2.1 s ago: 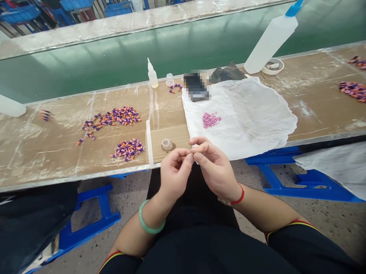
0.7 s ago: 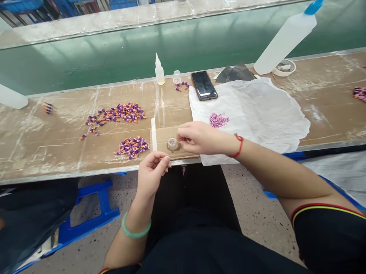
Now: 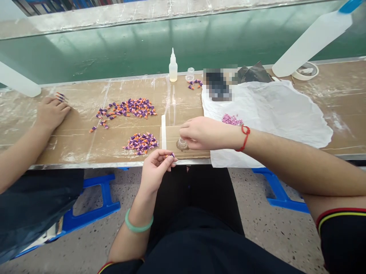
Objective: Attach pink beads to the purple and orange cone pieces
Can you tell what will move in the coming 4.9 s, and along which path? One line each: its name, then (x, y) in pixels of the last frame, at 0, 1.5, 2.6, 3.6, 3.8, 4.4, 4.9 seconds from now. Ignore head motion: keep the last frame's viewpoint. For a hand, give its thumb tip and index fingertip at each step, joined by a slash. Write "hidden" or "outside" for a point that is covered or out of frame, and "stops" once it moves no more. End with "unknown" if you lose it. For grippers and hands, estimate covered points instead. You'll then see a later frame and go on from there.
purple and orange cone piece: (172, 156) (188, 164) (133, 154) hidden hidden hidden hidden
purple and orange cone piece: hidden hidden hidden hidden hidden (179, 143) (195, 151)
left hand: (176, 156)/(171, 155) (196, 170)/(187, 168) (133, 156)/(131, 155) (133, 115)/(137, 116) (133, 114)/(136, 115) (186, 147)/(179, 145) (201, 155)/(193, 151)
right hand: (186, 141)/(193, 143) (196, 163)/(198, 174) (219, 149)/(215, 154) (222, 146)/(216, 152) (225, 145)/(219, 151) (243, 136)/(239, 139) (230, 133)/(225, 135)

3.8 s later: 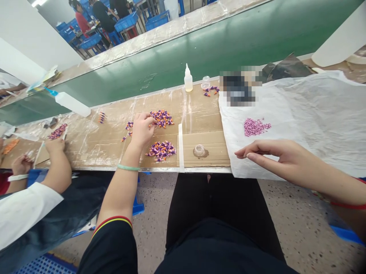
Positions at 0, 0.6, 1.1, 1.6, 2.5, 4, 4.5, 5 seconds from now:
purple and orange cone piece: hidden (194, 151) (210, 159) (219, 162) (234, 166) (243, 180) (244, 182) (217, 169)
small pink bead: hidden hidden hidden hidden (252, 149) (268, 180) (258, 181) (236, 162)
left hand: (154, 124)/(157, 125) (200, 156)/(195, 153) (216, 164)/(209, 159) (227, 169)/(217, 162) (237, 168)/(233, 174) (260, 179)/(251, 187) (252, 180)/(255, 189) (221, 174)/(216, 163)
right hand: (246, 153)/(241, 160) (271, 142)/(267, 146) (255, 139)/(250, 141) (254, 139)/(253, 143) (253, 148)/(256, 154) (272, 178)/(274, 187) (265, 184)/(270, 192) (240, 164)/(246, 172)

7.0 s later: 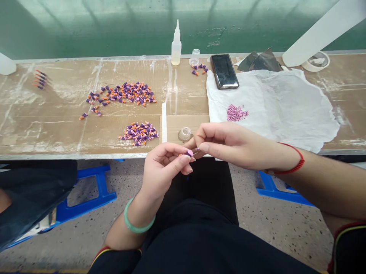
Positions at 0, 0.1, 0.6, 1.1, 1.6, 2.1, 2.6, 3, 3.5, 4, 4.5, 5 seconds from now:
purple and orange cone piece: (189, 154) (191, 156) (198, 157) (200, 157) (202, 157) (196, 151) hidden hidden hidden hidden hidden hidden
purple and orange cone piece: hidden hidden hidden hidden hidden hidden hidden hidden (142, 98) (181, 149) (184, 154) (187, 157)
small pink bead: (194, 151) (196, 152) (203, 156) (204, 157) (205, 156) (201, 150) hidden hidden hidden hidden hidden hidden
left hand: (194, 157)/(188, 154) (197, 158)/(190, 156) (204, 160)/(197, 158) (212, 162)/(198, 159) (210, 160)/(198, 158) (209, 154)/(196, 150) (138, 115)/(138, 115) (137, 102)/(139, 102) (143, 95)/(139, 97) (186, 149)/(179, 149) (191, 154)/(183, 155) (193, 156)/(185, 158)
right hand: (197, 149)/(206, 154) (201, 150)/(208, 157) (208, 154)/(218, 162) (207, 155)/(216, 165) (210, 156)/(222, 165) (215, 139)/(215, 147) (231, 123)/(227, 132) (238, 122)/(235, 131) (256, 120)/(250, 123) (233, 123)/(229, 127) (231, 121)/(229, 124) (234, 123)/(230, 127)

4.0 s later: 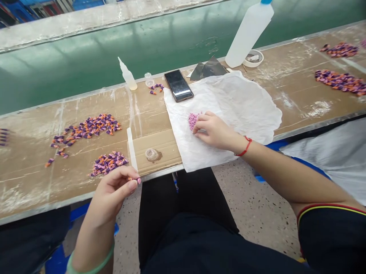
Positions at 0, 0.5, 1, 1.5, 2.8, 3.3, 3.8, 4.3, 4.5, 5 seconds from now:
purple and orange cone piece: (136, 180) (144, 183) (148, 185) (156, 183) (184, 170) (181, 171) (189, 163) (186, 170) (184, 172) (178, 176)
small pink bead: hidden hidden hidden hidden hidden hidden (192, 158) (190, 163) (188, 167) (182, 173)
left hand: (139, 181)/(137, 180) (147, 182)/(145, 182) (150, 184)/(149, 185) (159, 180)/(158, 183) (186, 166)/(187, 171) (182, 166)/(183, 172) (191, 160)/(192, 165) (186, 166)/(186, 173) (185, 170)/(184, 176) (179, 174)/(178, 182)
right hand: (196, 132)/(194, 136) (194, 131)/(193, 134) (197, 132)/(195, 136) (195, 132)/(196, 137) (195, 133)/(196, 137) (193, 135)/(195, 137) (195, 155)/(195, 164) (192, 161)/(197, 167) (190, 166)/(196, 173) (184, 174)/(187, 177)

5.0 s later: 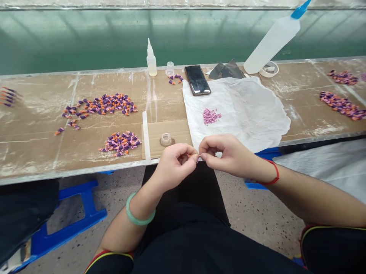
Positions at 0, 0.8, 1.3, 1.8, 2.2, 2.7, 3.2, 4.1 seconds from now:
purple and orange cone piece: (196, 158) (164, 155) (158, 151) (163, 154) (165, 155) (164, 154) (167, 152) hidden
small pink bead: (200, 156) (178, 148) (164, 143) (168, 153) (170, 153) (169, 153) (169, 152) hidden
left hand: (198, 156)/(195, 163) (168, 157)/(165, 157) (161, 152)/(157, 152) (166, 158)/(162, 157) (169, 158)/(163, 158) (168, 158)/(163, 156) (172, 155)/(167, 154) (117, 116)/(123, 115)
right hand: (203, 157)/(204, 160) (173, 135)/(177, 137) (165, 141)/(170, 145) (169, 152)/(175, 157) (173, 153)/(175, 159) (172, 151)/(176, 159) (177, 147)/(176, 153) (199, 129)/(199, 135)

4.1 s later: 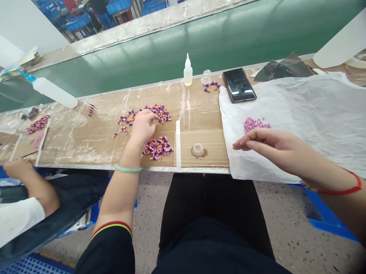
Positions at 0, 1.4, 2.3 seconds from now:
purple and orange cone piece: hidden (169, 130) (226, 168)
left hand: (155, 123)/(159, 123) (173, 134)/(169, 133) (234, 161)/(222, 170)
right hand: (240, 142)/(239, 148) (253, 136)/(251, 139) (250, 142)/(254, 150)

